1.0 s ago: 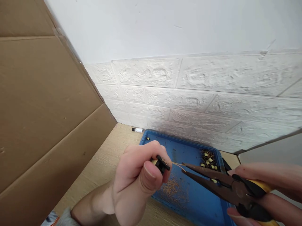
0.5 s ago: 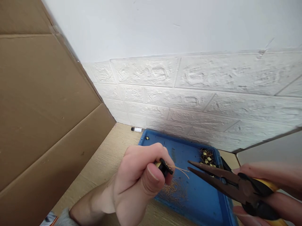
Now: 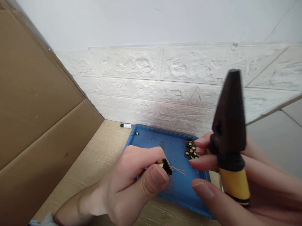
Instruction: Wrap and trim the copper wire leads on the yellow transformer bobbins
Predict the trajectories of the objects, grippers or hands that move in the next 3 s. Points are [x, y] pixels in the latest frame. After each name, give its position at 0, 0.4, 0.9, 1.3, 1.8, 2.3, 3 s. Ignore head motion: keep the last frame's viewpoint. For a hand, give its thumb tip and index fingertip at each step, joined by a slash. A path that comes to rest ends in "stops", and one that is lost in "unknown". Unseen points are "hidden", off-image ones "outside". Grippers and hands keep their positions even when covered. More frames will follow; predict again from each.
long-nose pliers with yellow and black handles: [229, 148] [203, 158] [192, 150] [188, 154] [195, 152] [192, 155] [190, 147]
yellow and black transformer bobbin: [164, 166] [168, 168] [170, 171] [167, 161] [166, 160] [168, 160] [165, 155]
left hand: [165, 172]/[149, 191] [171, 172]/[158, 192] [180, 173]/[153, 204] [175, 146]/[150, 185] [174, 148]/[154, 188] [173, 149]/[154, 184] [174, 143]/[154, 182]
right hand: [187, 161]/[184, 169] [179, 165]/[177, 178] [167, 154]/[170, 155] [168, 159]/[172, 156] [177, 166]/[171, 159] [182, 161]/[177, 166] [173, 152]/[179, 152]

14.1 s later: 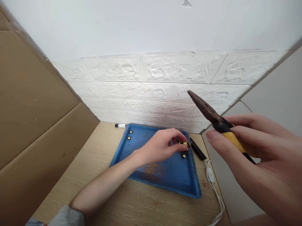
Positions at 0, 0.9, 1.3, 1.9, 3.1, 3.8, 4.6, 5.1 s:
long-nose pliers with yellow and black handles: [221, 125] [173, 125] [176, 124] [187, 118] [174, 119] [174, 124] [169, 132] [177, 124]
yellow and black transformer bobbin: [186, 145] [154, 146] [148, 143] [142, 148] [146, 145] [147, 155] [146, 158] [123, 146]
left hand: [187, 146]/[185, 145] [167, 156]/[156, 145] [162, 150]/[151, 140] [150, 157]/[146, 149] [151, 143]/[148, 142] [152, 148]/[147, 152] [154, 160]/[149, 166] [129, 148]/[126, 160]
right hand: [207, 129]/[218, 146] [156, 142]/[155, 152] [152, 133]/[158, 138] [165, 128]/[164, 138] [157, 127]/[167, 130] [150, 136]/[160, 136] [158, 143]/[153, 157] [166, 130]/[167, 149]

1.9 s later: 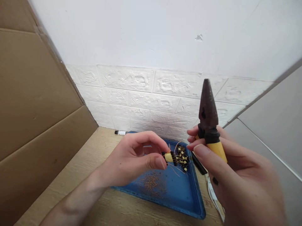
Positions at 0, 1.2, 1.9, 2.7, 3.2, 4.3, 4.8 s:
long-nose pliers with yellow and black handles: [209, 131] [195, 131] [195, 135] [188, 143] [195, 135] [194, 142] [189, 136]
yellow and black transformer bobbin: [169, 158] [171, 154] [173, 165] [170, 168] [152, 154] [157, 154] [166, 160]
left hand: [185, 167]/[168, 158] [182, 153]/[169, 152] [186, 158]/[166, 163] [189, 170]/[167, 177] [172, 156]/[148, 170] [180, 176]/[158, 163] [196, 187]/[158, 169]
right hand: [186, 139]/[185, 148] [181, 137]/[184, 140] [172, 146]/[178, 147] [175, 154]/[174, 167] [183, 141]/[184, 160] [178, 144]/[182, 161] [173, 150]/[173, 162]

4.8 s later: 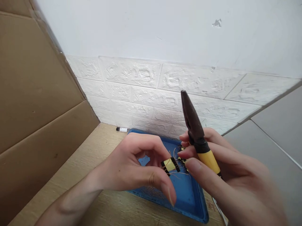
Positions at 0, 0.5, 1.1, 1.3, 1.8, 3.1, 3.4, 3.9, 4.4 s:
long-nose pliers with yellow and black handles: [198, 139] [198, 147] [218, 138] [213, 141] [211, 140] [209, 141] [218, 141] [210, 138] [218, 141]
yellow and black transformer bobbin: [169, 165] [171, 167] [168, 160] [173, 168] [170, 157] [176, 164] [176, 161] [176, 162] [176, 165]
left hand: [209, 207]/[160, 174] [201, 196]/[165, 177] [177, 160]/[185, 165] [175, 162]/[191, 162] [188, 169]/[185, 166] [217, 199]/[171, 172] [200, 186]/[172, 167] [205, 191]/[170, 174] [199, 181]/[171, 175]
right hand: [177, 154]/[177, 168] [171, 155]/[175, 156] [186, 144]/[193, 168] [188, 145]/[195, 170] [188, 146]/[195, 170] [182, 147]/[183, 148] [180, 147]/[186, 154] [174, 144]/[179, 137] [181, 143]/[182, 147]

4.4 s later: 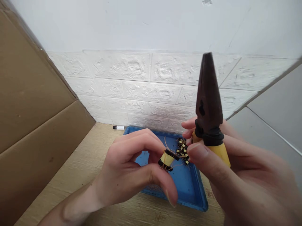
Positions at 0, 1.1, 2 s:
long-nose pliers with yellow and black handles: [210, 130] [211, 119] [203, 125]
yellow and black transformer bobbin: [168, 159] [167, 161] [172, 163]
left hand: [192, 174]/[163, 171] [190, 172]/[164, 169] [189, 180]/[168, 171]
right hand: [170, 135]/[173, 140] [180, 134]/[183, 138] [172, 134]/[173, 145]

